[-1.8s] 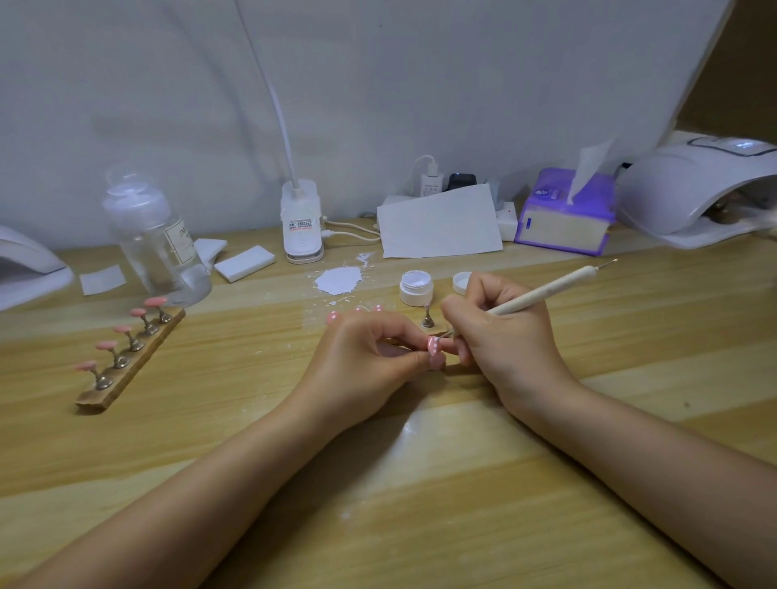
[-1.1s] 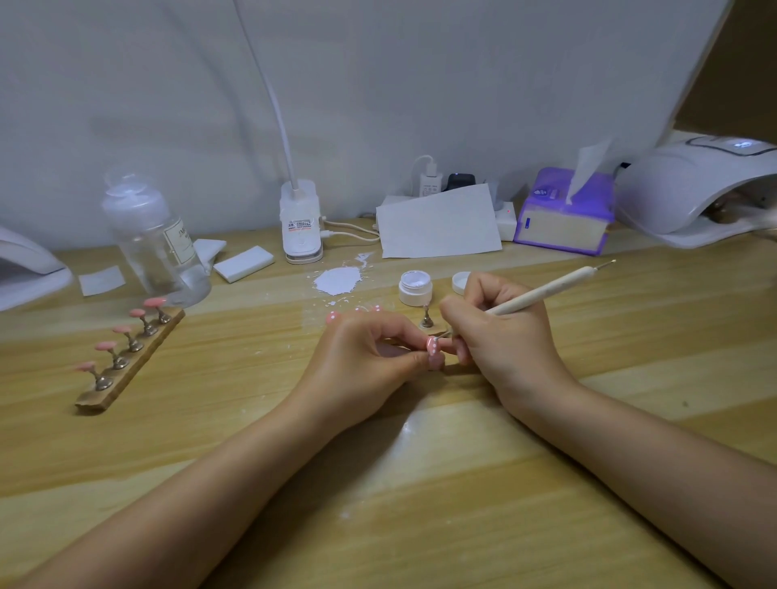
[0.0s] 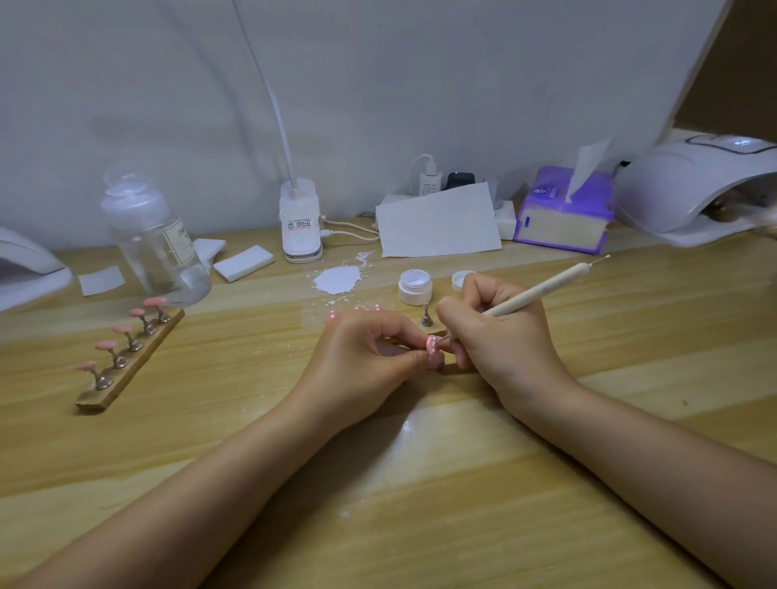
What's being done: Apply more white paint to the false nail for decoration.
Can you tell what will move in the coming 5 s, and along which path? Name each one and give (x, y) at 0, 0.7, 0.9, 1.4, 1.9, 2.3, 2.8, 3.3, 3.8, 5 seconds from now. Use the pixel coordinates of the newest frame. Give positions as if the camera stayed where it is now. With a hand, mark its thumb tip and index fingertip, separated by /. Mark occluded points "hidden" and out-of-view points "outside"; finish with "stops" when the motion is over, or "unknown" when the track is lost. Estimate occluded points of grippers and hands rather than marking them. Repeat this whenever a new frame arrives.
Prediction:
white dotting pen: (528, 295) (526, 296) (524, 297) (524, 297) (557, 303) (500, 332) (516, 324) (482, 326) (478, 330) (491, 336)
polka-dot false nail on metal stand: (432, 346) (432, 345) (431, 346) (432, 345) (433, 340) (417, 309) (427, 290) (410, 305) (409, 314) (402, 319)
left hand: (444, 359)/(443, 355) (442, 357)/(444, 356) (442, 357)/(445, 355) (443, 357)/(446, 355) (443, 354)/(443, 352) (429, 324)/(435, 311) (419, 305)/(420, 280) (398, 332)/(388, 260) (403, 341)/(393, 279) (382, 334)/(402, 305)
right hand: (432, 306)/(471, 321) (434, 309)/(475, 324) (431, 311)/(472, 326) (433, 311)/(471, 329) (490, 237)/(453, 294) (407, 322)/(426, 288) (417, 296)/(445, 276) (404, 308)/(417, 292) (401, 319)/(413, 300) (410, 319)/(439, 326)

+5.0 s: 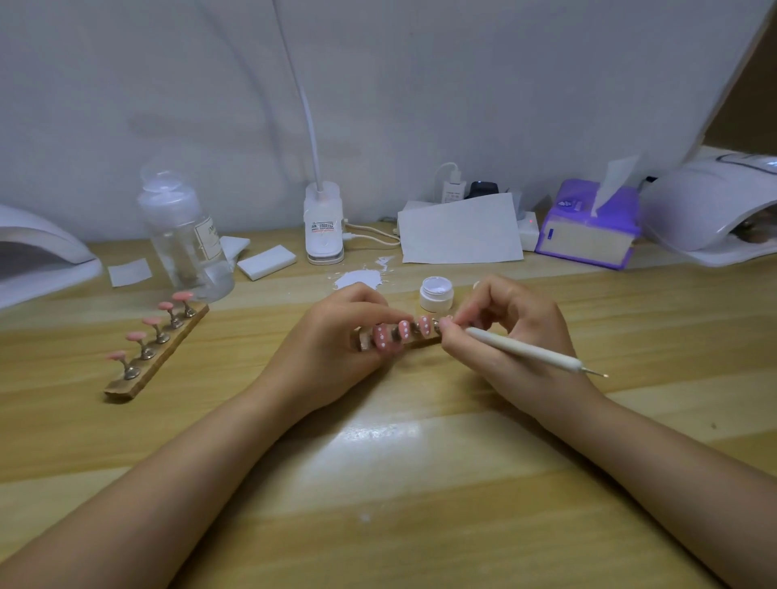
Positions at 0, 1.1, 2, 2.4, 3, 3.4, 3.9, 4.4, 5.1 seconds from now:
white dotting pen: (517, 347) (511, 347) (512, 349) (514, 351) (513, 350) (519, 349) (503, 357) stops
left hand: (404, 339)/(426, 312) (407, 339)/(424, 294) (405, 343)/(425, 313) (404, 342)/(426, 313) (405, 344)/(425, 310) (407, 343)/(427, 317) (418, 344)/(430, 324) (416, 346)/(419, 334) (413, 345)/(422, 329)
right hand: (434, 326)/(465, 335) (431, 328)/(458, 337) (432, 332)/(457, 344) (432, 338)/(461, 347) (431, 337)/(459, 345) (432, 322)/(458, 328) (419, 329)/(452, 344) (419, 332)/(452, 346) (419, 337)/(448, 348)

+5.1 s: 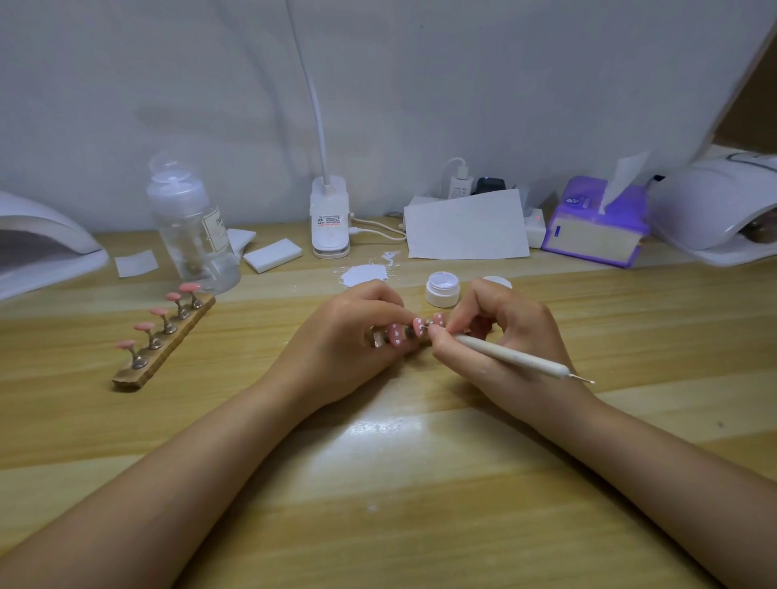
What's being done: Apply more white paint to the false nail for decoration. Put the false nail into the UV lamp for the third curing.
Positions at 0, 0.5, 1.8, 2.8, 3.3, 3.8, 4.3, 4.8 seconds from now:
white dotting pen: (510, 355) (513, 356) (533, 314) (490, 347) (488, 320) stops
wooden holder with polka-dot nails: (418, 340) (419, 340) (428, 325) (421, 299) (451, 297) (506, 291) (698, 133) outside
polka-dot false nail on metal stand: (438, 321) (438, 320) (437, 310) (421, 283) (444, 280) (496, 272) (723, 100) outside
left hand: (419, 339)/(429, 324) (420, 342)/(431, 323) (402, 329)/(412, 306) (403, 312)/(396, 265) (423, 311)/(406, 231) (476, 312)/(448, 207) (703, 195)/(688, 182) outside
right hand: (427, 331)/(456, 342) (428, 331)/(459, 343) (478, 284)/(497, 286) (500, 301)/(474, 307) (507, 288)/(514, 301) (596, 285)/(561, 294) (746, 170)/outside outside

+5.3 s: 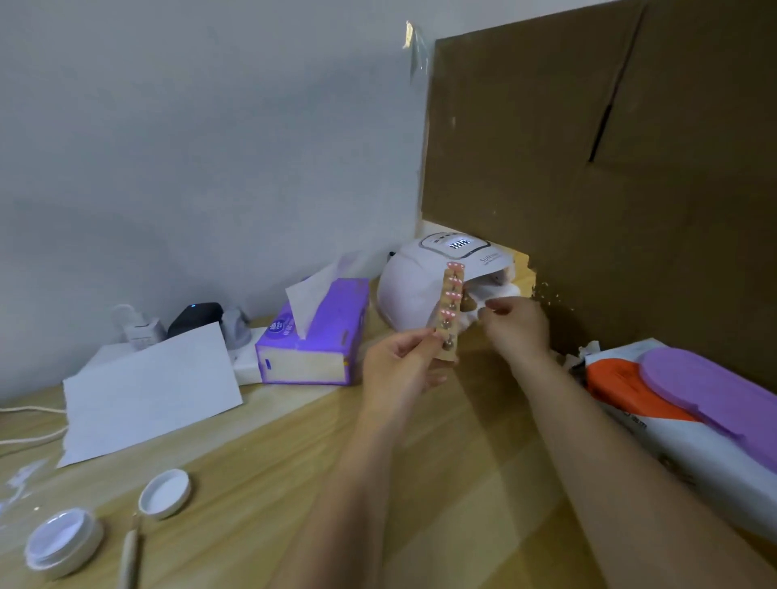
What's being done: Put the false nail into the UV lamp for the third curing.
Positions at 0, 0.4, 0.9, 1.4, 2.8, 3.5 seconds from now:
wooden holder with polka-dot nails: (450, 313) (445, 314) (465, 326) (458, 333) (458, 306) hidden
polka-dot false nail on metal stand: (452, 300) (448, 301) (473, 314) (461, 322) hidden hidden
wooden holder with pink nails: (469, 302) (486, 305) (510, 309) (517, 305) (524, 298) (525, 304)
left hand: (442, 330)/(452, 333) (431, 331)/(441, 332) (445, 336)/(451, 345) (456, 336)/(463, 347) (440, 248)/(441, 236) (491, 218)/(479, 176)
right hand: (480, 301)/(484, 299) (460, 302)/(467, 312) (498, 327)/(506, 333) (479, 336)/(472, 348) (483, 306)/(473, 296) (457, 303)/(452, 321)

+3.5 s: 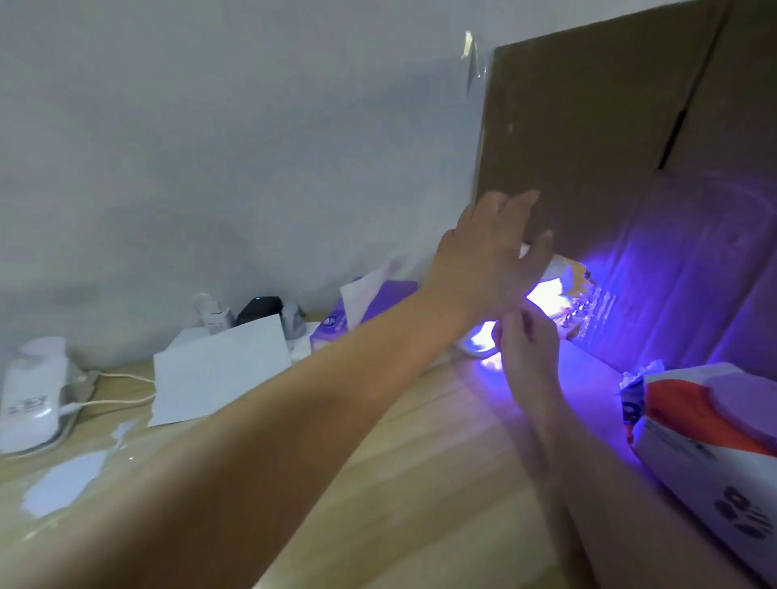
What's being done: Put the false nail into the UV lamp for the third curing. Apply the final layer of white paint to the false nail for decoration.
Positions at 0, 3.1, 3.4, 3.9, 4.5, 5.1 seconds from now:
white dotting pen: (199, 528) (199, 528) (199, 528) (204, 560) (219, 383) (196, 408)
wooden holder with plain pink nails: hidden hidden outside outside (107, 578) (99, 580)
left hand: (543, 227)/(532, 184) outside outside outside outside outside/(30, 575)
right hand: (504, 311)/(497, 328) outside/(7, 578) outside/(41, 550) outside (125, 385)/(138, 424) (117, 421)/(146, 456)

